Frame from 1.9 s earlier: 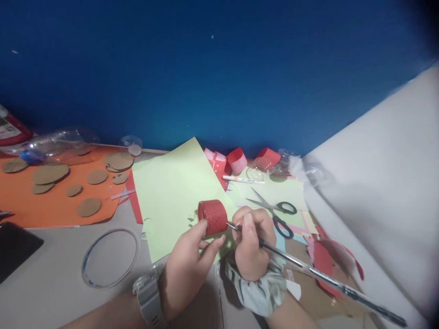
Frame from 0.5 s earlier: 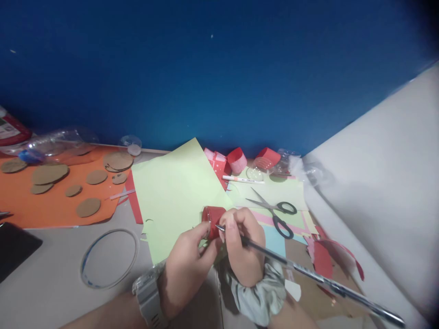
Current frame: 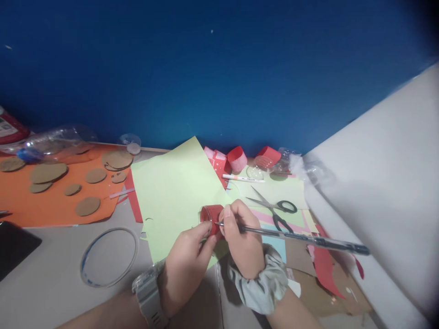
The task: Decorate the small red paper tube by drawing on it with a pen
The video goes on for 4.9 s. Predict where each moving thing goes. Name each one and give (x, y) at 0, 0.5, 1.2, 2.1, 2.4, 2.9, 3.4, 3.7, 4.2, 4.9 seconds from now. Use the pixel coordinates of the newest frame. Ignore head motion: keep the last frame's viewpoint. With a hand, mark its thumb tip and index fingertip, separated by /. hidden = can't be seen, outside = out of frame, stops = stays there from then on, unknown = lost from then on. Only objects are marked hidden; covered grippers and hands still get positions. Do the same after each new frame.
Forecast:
black pen: (295, 237) (290, 235) (286, 228) (287, 232) (287, 229) (289, 234) (290, 240) (291, 241) (309, 281) (299, 236)
left hand: (217, 233)/(218, 244) (217, 234)/(218, 244) (217, 234)/(218, 244) (217, 233)/(218, 242) (217, 234)/(221, 239) (217, 232)/(221, 239) (217, 233)/(218, 242) (215, 232)/(218, 241) (216, 231)/(216, 245) (218, 233)/(223, 234)
right hand: (225, 207)/(227, 225) (225, 207)/(226, 225) (223, 207)/(226, 226) (224, 208)/(227, 225) (224, 209)/(226, 226) (220, 215)/(225, 232) (218, 217)/(224, 233) (216, 219)/(223, 235) (233, 225)/(232, 241) (227, 209)/(231, 228)

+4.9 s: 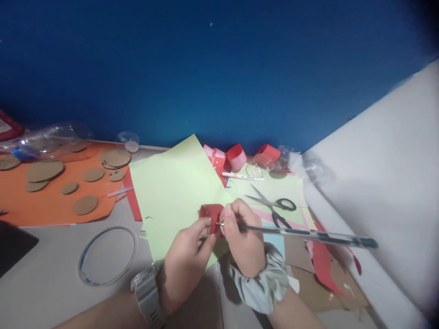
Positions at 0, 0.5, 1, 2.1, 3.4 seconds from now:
black pen: (298, 234) (289, 230) (286, 227) (302, 249) (286, 232)

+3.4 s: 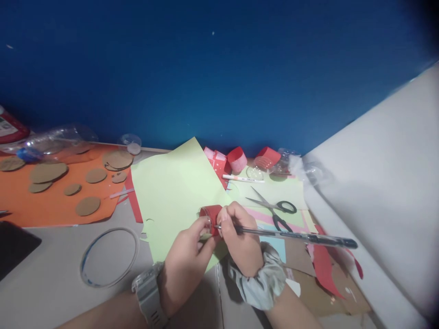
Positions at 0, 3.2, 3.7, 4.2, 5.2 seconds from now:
small red paper tube with green leaves: (211, 218) (218, 212) (216, 206) (215, 200) (206, 211)
black pen: (287, 235) hidden (264, 258) (274, 261) (285, 261)
left hand: (216, 235)/(222, 228) (203, 248)/(213, 203) unknown

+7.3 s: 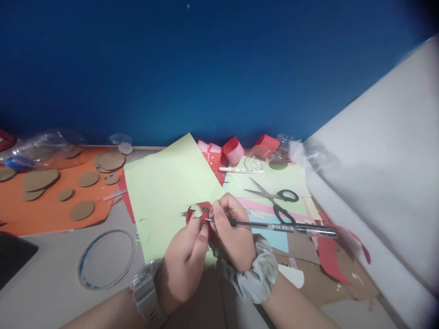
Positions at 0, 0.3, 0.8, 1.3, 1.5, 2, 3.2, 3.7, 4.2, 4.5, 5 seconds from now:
black pen: (271, 227) (272, 225) (271, 227) (272, 227) (274, 229) (272, 228) (303, 254) (292, 249) (274, 223) stops
left hand: (204, 224)/(205, 241) (203, 224)/(208, 238) (203, 225)/(205, 241) (203, 225)/(206, 240) (204, 225)/(207, 239) (203, 226)/(205, 239) (213, 226)/(215, 227) (209, 226)/(215, 226) (205, 226)/(214, 225) (204, 225)/(212, 215) (203, 225)/(212, 213)
right hand: (214, 203)/(218, 220) (214, 203)/(218, 221) (212, 205)/(218, 222) (211, 205)/(218, 222) (211, 205)/(218, 221) (210, 209)/(217, 224) (237, 202)/(236, 222) (217, 208)/(219, 226) (212, 202)/(218, 222) (212, 203)/(217, 222) (210, 206)/(215, 223)

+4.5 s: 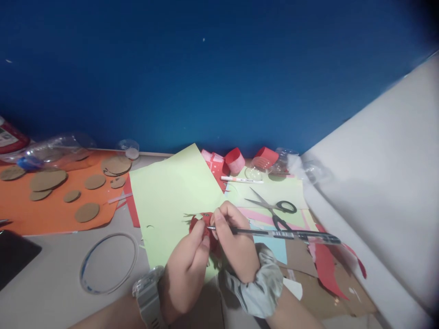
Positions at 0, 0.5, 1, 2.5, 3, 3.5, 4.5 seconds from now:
black pen: (274, 234) (273, 232) (274, 236) (302, 268) (287, 244) (276, 234) (277, 236)
left hand: (207, 232)/(214, 223) (206, 231)/(214, 220) (206, 232)/(217, 225) (214, 235)/(216, 230) (215, 238)/(218, 232) (211, 235)/(218, 229) (210, 237)/(216, 224)
right hand: (215, 210)/(220, 229) (213, 214)/(218, 231) (214, 214)/(218, 230) (235, 213)/(234, 232) (218, 212)/(221, 231) (215, 211)/(218, 228) (214, 217)/(219, 231)

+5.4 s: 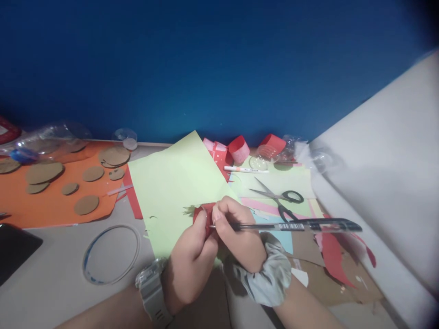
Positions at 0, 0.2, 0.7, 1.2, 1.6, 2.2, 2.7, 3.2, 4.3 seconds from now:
black pen: (285, 227) (309, 241) (300, 241) (287, 226) (286, 224) (288, 227) (288, 229) (288, 228) (329, 260)
left hand: (215, 225)/(222, 215) (221, 228)/(222, 217) (214, 223)/(220, 218) (219, 236)/(221, 215) (215, 239)/(222, 220) (216, 238)/(224, 219) (215, 238)/(223, 222) (216, 235)/(222, 219) (220, 226)/(222, 223)
right hand: (214, 210)/(222, 226) (237, 198)/(238, 219) (221, 209)/(226, 225) (219, 206)/(225, 221) (218, 207)/(225, 223) (216, 209)/(221, 224) (217, 209)/(223, 223) (215, 211)/(223, 226) (247, 201)/(247, 223)

